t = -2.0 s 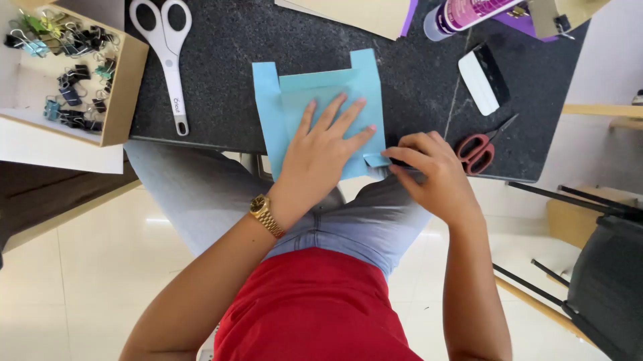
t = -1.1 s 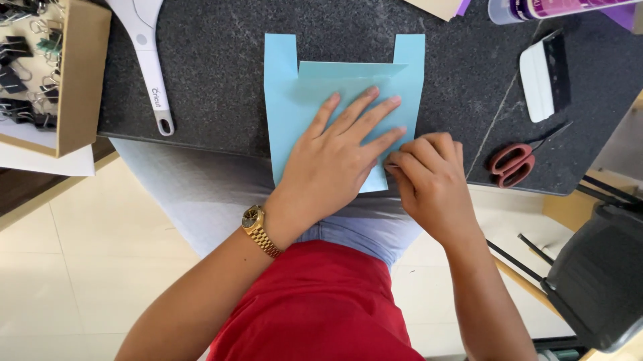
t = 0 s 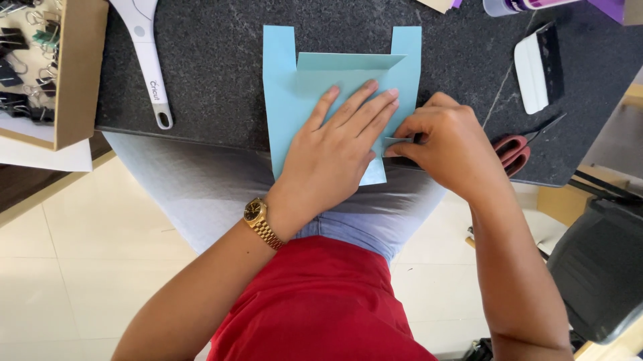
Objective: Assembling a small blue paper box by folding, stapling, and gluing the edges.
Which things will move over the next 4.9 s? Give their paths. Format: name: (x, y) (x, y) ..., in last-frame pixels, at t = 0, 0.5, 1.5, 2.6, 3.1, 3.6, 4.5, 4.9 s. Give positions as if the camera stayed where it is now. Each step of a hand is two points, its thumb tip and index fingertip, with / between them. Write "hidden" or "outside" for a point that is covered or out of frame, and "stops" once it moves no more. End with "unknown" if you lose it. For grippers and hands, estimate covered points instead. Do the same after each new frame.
light blue paper box template: (340, 108) (341, 110) (346, 106) (348, 106) (352, 108) (349, 106) (359, 136) (386, 132)
white and black scraper: (539, 68) (539, 68) (449, 141) (421, 164) (418, 166) (430, 163) (490, 113) (492, 120)
left hand: (368, 150)/(394, 104) (387, 143)/(392, 114) (400, 134)/(422, 91) (399, 134)/(424, 91) (402, 135)/(423, 96) (406, 135)/(422, 98) (396, 181)/(410, 162) (386, 203)/(387, 216)
right hand: (390, 154)/(401, 149) (401, 150)/(428, 116) (418, 160)/(478, 109) (410, 162)/(453, 131) (409, 169)/(449, 138) (429, 165)/(463, 136) (476, 133)/(533, 105) (453, 167)/(504, 137)

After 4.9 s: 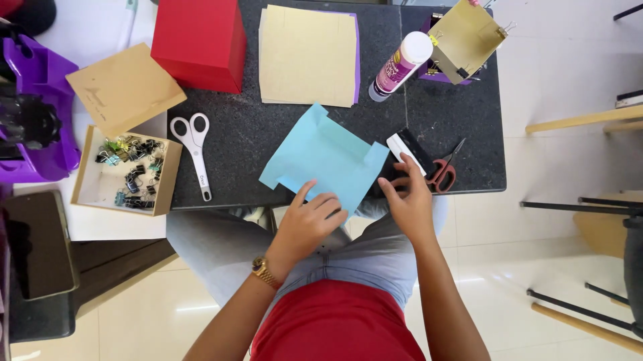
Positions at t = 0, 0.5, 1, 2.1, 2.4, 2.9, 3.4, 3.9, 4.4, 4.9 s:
light blue paper box template: (323, 165) (340, 180) (341, 174) (329, 154) stops
left hand: (341, 210)/(342, 216) (327, 222)/(328, 222) (318, 208)/(324, 207) (305, 193)/(300, 187) (301, 192)/(294, 193) (300, 183)/(296, 183) (298, 177)/(290, 165) (298, 180)/(293, 166) (299, 198)/(302, 191) (302, 180)/(301, 181)
right hand: (382, 181)/(404, 156) (375, 207)/(378, 198) (340, 243)/(352, 221) (314, 196)/(314, 190) (326, 193)/(317, 187) (321, 191)/(312, 182) (315, 191)/(308, 176) (312, 211)/(307, 168) (322, 211)/(314, 185) (323, 208)/(315, 184)

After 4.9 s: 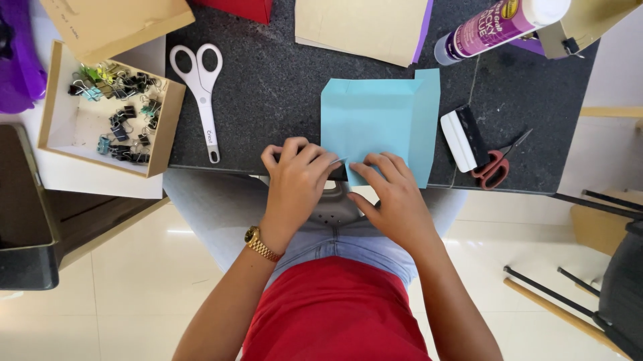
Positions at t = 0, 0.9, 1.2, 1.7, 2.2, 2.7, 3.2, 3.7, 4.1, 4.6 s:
light blue paper box template: (377, 128) (378, 127) (378, 126) (377, 125) (377, 126) (379, 125) (377, 125) (364, 112) (350, 119) (348, 118)
left hand: (336, 159)/(335, 160) (338, 159)/(335, 130) (340, 164)/(340, 139) (333, 161)/(339, 132) (332, 162)/(343, 141) (334, 161)/(342, 144) (336, 160)/(343, 142) (331, 197)/(345, 166) (332, 179)/(348, 172) (330, 178)/(349, 168)
right hand: (354, 194)/(350, 166) (350, 189)/(346, 163) (352, 191)/(346, 164) (353, 190)/(349, 160) (353, 192)/(352, 161) (353, 190)/(347, 160) (354, 186)/(345, 161) (365, 195)/(364, 170) (359, 181)/(362, 165) (358, 180)/(363, 163)

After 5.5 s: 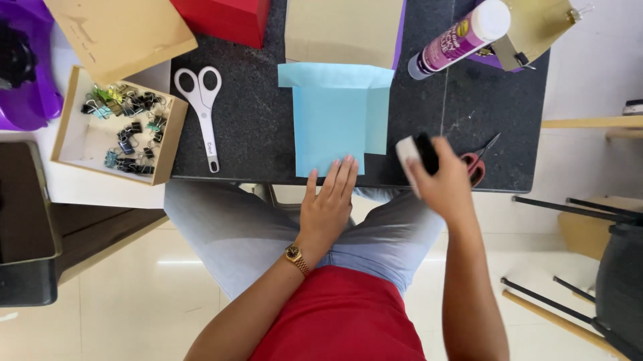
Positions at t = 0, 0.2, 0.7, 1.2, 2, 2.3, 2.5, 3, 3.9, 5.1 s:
light blue paper box template: (337, 118) (336, 118) (338, 115) (338, 114) (338, 116) (338, 115) (338, 116) (336, 117) (339, 147) (333, 141)
white and black scraper: (418, 160) (391, 180) (378, 168) (381, 166) (382, 174) (382, 172) (381, 169) (428, 175) (447, 141) (447, 141)
left hand: (343, 190)/(357, 162) (343, 191)/(356, 163) (342, 185)/(354, 160) (339, 189)/(355, 160) (337, 193)/(357, 160) (337, 192)/(356, 160) (337, 192)/(355, 160) (359, 195)/(350, 169) (304, 190)/(328, 171) (349, 188)/(353, 181)
right hand: (408, 162)/(420, 149) (396, 189)/(381, 170) (385, 164)/(365, 151) (385, 158)/(366, 150) (388, 173)/(367, 160) (387, 171)/(365, 158) (387, 166)/(366, 154) (433, 175)/(431, 162) (392, 195)/(385, 182) (377, 158)/(379, 166)

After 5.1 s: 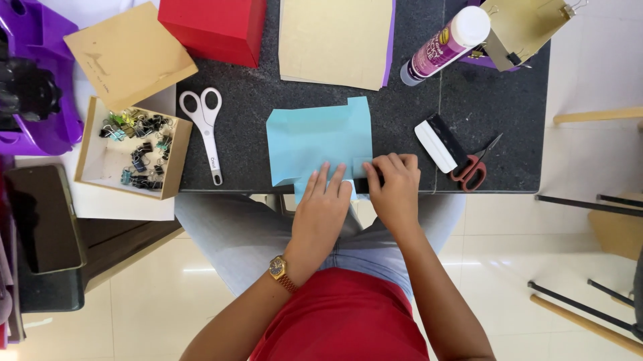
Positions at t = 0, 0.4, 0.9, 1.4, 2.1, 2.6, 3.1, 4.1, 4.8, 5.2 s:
white and black scraper: (440, 143) (440, 143) (440, 143) (440, 143) (440, 143) (440, 143) (440, 143) (379, 180) stops
left hand: (339, 193)/(343, 187) (336, 194)/(352, 172) (338, 193)/(354, 170) (338, 193)/(355, 172) (339, 186)/(350, 166) (339, 183)/(356, 176) (340, 184)/(356, 176) (351, 173)/(364, 162) stops
right hand: (366, 163)/(369, 170) (365, 161)/(374, 169) (364, 160)/(375, 170) (363, 191)/(360, 172) (363, 189)/(360, 172) (362, 191)/(361, 175) (362, 192)/(359, 177) (372, 184)/(383, 180) stops

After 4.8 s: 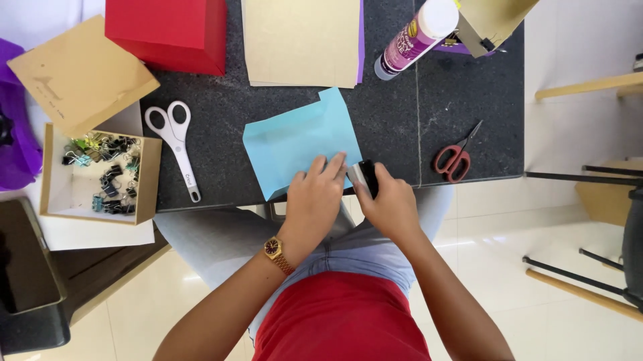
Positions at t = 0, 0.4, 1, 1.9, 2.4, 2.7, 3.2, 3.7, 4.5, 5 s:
light blue paper box template: (302, 146) (302, 145) (302, 146) (338, 171) (335, 165) (335, 165) (329, 158) (326, 136) stops
white and black scraper: (364, 179) (363, 180) (402, 161) (407, 158) stops
left hand: (334, 176)/(343, 164) (335, 174)/(342, 165) (333, 177)/(342, 169) (290, 197)/(299, 192) (358, 274)/(366, 262) (290, 288)/(296, 275) (330, 231)/(342, 211) (338, 212)/(353, 185) (338, 206)/(347, 182) (340, 205)/(345, 179)
right hand: (358, 185)/(367, 183) (356, 185)/(364, 183) (391, 166)/(412, 158) (364, 191)/(363, 172) (378, 191)/(386, 165) (377, 205)/(387, 211) (360, 208)/(365, 196) (363, 189)/(369, 181) (348, 195)/(349, 180) (349, 204)/(348, 183)

